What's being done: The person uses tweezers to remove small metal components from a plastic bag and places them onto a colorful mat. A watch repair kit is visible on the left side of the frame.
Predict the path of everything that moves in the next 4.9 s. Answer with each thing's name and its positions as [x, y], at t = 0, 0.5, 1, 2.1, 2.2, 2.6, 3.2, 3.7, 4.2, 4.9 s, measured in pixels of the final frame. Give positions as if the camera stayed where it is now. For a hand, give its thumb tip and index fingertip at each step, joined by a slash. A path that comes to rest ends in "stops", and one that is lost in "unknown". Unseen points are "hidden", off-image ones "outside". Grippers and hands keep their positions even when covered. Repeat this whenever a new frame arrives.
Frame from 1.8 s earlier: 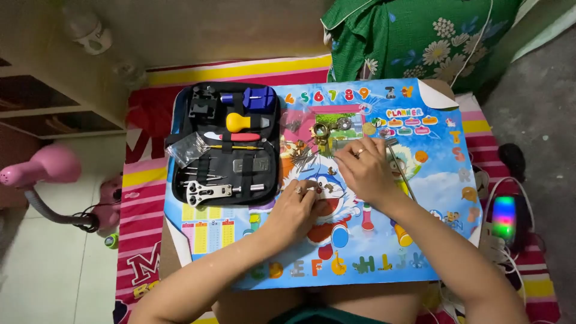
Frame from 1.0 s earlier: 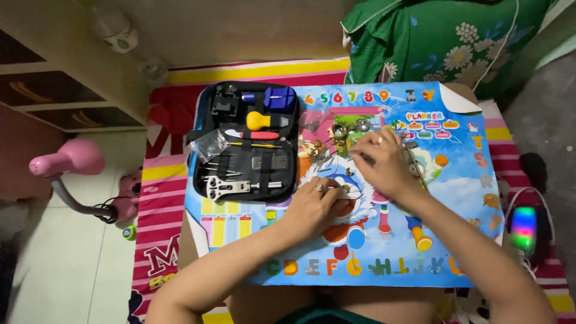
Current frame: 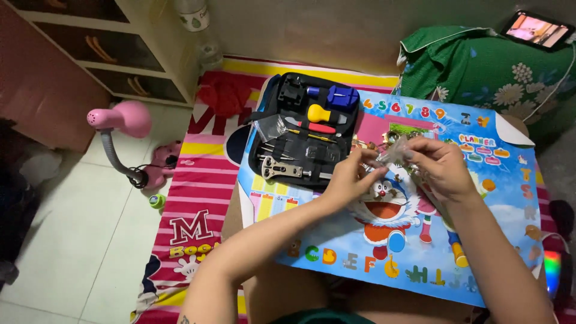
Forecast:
small clear plastic bag: [393, 154] [393, 163] [389, 163] [397, 158] [384, 167] [412, 232] [411, 234] [412, 236] [409, 243] [409, 240]
left hand: [382, 173]/[376, 155] [382, 170]/[380, 166] [377, 163]/[386, 152] [362, 159]/[388, 176] [379, 174]/[389, 180] [397, 241]/[394, 242] [398, 243]/[387, 246] [401, 241]/[397, 246] [394, 247]/[393, 246] [396, 246]/[391, 243]
right hand: [408, 156]/[404, 151] [399, 169]/[405, 165] [391, 173]/[391, 159] [405, 168]/[396, 168] [385, 194]/[385, 190] [336, 133]/[331, 133] [317, 134]/[322, 131] [331, 130]/[330, 127] [349, 145]/[346, 142] [333, 152]/[330, 152]

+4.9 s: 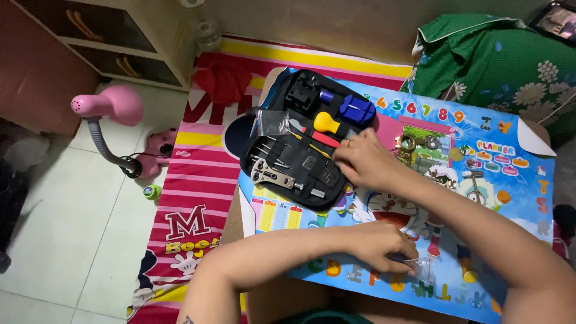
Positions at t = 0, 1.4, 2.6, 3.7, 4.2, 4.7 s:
small clear plastic bag: [423, 269] [422, 264] [410, 149] [406, 182] [397, 188] [393, 190]
metal tweezers: hidden [436, 212] [436, 212] hidden [447, 181] [445, 197]
left hand: [407, 272]/[402, 267] [403, 263]/[397, 255] [420, 167]/[418, 163] [409, 190]/[412, 190] [389, 191]/[406, 184] [407, 201]/[407, 187]
right hand: [342, 163]/[339, 162] [429, 163]/[430, 161] [391, 320]/[386, 264] [468, 198]/[466, 190] [475, 197]/[470, 181] [455, 205]/[454, 202]

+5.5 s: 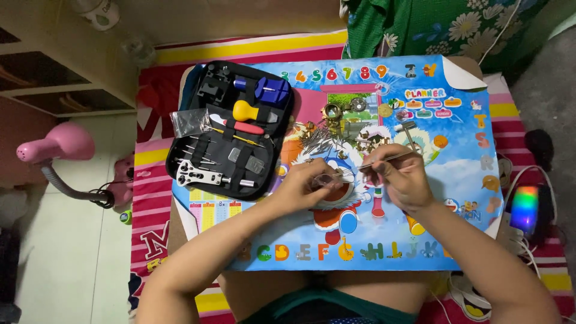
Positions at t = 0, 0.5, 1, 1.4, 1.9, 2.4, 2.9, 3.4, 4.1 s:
small clear plastic bag: [322, 182] [308, 167] [310, 167] [310, 168] [314, 173] [307, 169] [300, 161] [304, 163] [300, 161]
metal tweezers: [387, 159] [393, 140] [383, 147] [384, 146] [377, 163] [386, 154] [370, 163] [372, 167] [370, 162]
left hand: [333, 187]/[334, 181] [328, 172]/[329, 167] [327, 173]/[328, 167] [328, 173]/[328, 169] [329, 179]/[331, 174] [325, 173]/[327, 166] [320, 162]/[318, 160] [323, 167]/[323, 163] [319, 160]/[319, 156]
right hand: [376, 163]/[374, 164] [380, 143]/[377, 140] [363, 147]/[362, 145] [362, 145]/[362, 146] [369, 163]/[368, 162] [374, 151]/[373, 153] [352, 159]/[352, 157] [363, 164]/[358, 164] [357, 158]/[356, 159]

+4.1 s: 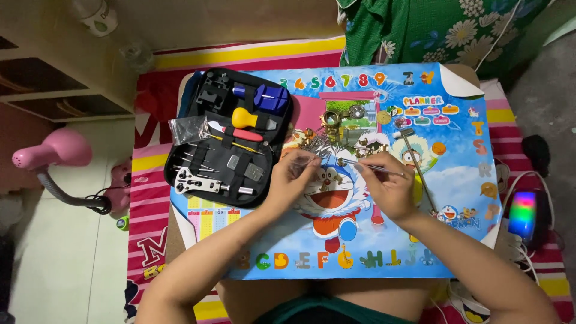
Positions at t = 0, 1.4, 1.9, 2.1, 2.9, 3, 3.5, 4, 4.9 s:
small clear plastic bag: [301, 166] [320, 182] [307, 169] [305, 166] [309, 168] [311, 174] [322, 181] [311, 172] [311, 173]
metal tweezers: [373, 168] [384, 186] [376, 166] [369, 170] [375, 180] [380, 182] [383, 180] [384, 161] [387, 160]
left hand: [321, 165]/[321, 161] [332, 185]/[333, 181] [325, 171]/[326, 166] [318, 165]/[321, 161] [323, 172]/[324, 166] [329, 176]/[330, 168] [332, 186]/[335, 176] [328, 179]/[330, 171] [331, 179]/[325, 172]
right hand: [360, 163]/[358, 164] [365, 184]/[367, 187] [359, 163]/[361, 161] [353, 165]/[354, 165] [354, 171]/[354, 173] [361, 177]/[362, 178] [366, 177]/[366, 179] [366, 158]/[369, 158] [369, 154]/[367, 155]

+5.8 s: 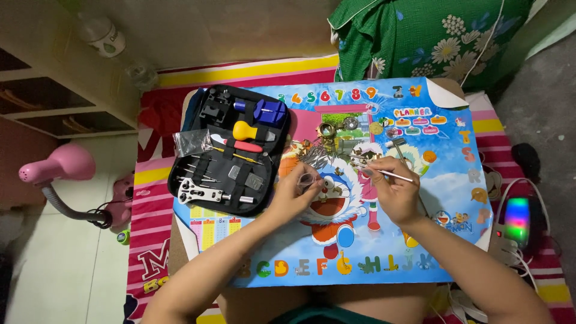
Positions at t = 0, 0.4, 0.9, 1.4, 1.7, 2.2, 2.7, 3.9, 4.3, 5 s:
small clear plastic bag: [307, 182] [315, 187] [327, 195] [336, 196] [336, 188] [337, 176] [337, 176] [333, 177] [329, 182] [330, 193]
metal tweezers: [385, 173] [367, 186] [359, 200] [364, 202] [364, 206] [381, 177] [381, 176] [381, 178] [378, 179] [358, 188]
left hand: [324, 185]/[319, 180] [325, 191]/[325, 185] [329, 199]/[338, 186] [335, 197]/[342, 188] [335, 202]/[342, 193] [325, 186]/[329, 172] [320, 178]/[323, 169] [313, 168]/[316, 169] [333, 195]/[329, 166] [332, 200]/[334, 186]
right hand: [369, 166]/[367, 167] [356, 187]/[356, 188] [339, 197]/[337, 195] [343, 196]/[339, 197] [342, 199]/[339, 202] [360, 179]/[358, 180] [356, 181]/[359, 182] [356, 182]/[359, 182] [355, 184]/[357, 183] [349, 192]/[347, 187]

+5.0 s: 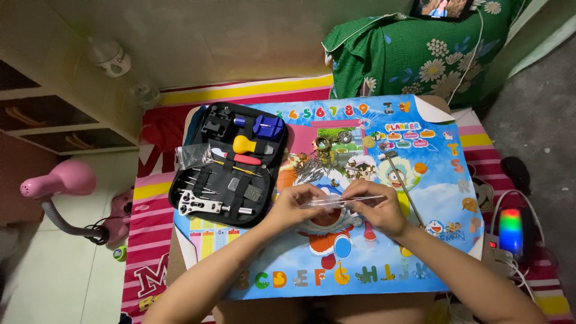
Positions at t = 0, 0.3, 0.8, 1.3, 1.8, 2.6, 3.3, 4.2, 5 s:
small clear plastic bag: [327, 205] [325, 207] [326, 205] [328, 202] [335, 216] [308, 202] [309, 203] [309, 205] [314, 205]
metal tweezers: [354, 200] [354, 202] [353, 197] [351, 191] [359, 198] [369, 180] [365, 186] [359, 192] [356, 205]
left hand: [329, 212]/[330, 199] [328, 217]/[329, 207] [331, 219]/[328, 211] [333, 216]/[331, 199] [324, 207]/[335, 211] [327, 215]/[321, 203] [322, 214]/[322, 202] [323, 213]/[325, 205] [324, 214]/[323, 208]
right hand: [345, 204]/[343, 199] [343, 209]/[345, 205] [348, 201]/[350, 197] [354, 191]/[353, 190] [348, 201]/[348, 201] [372, 171]/[367, 177] [347, 182]/[345, 179] [344, 185]/[340, 185] [344, 207]/[341, 207]

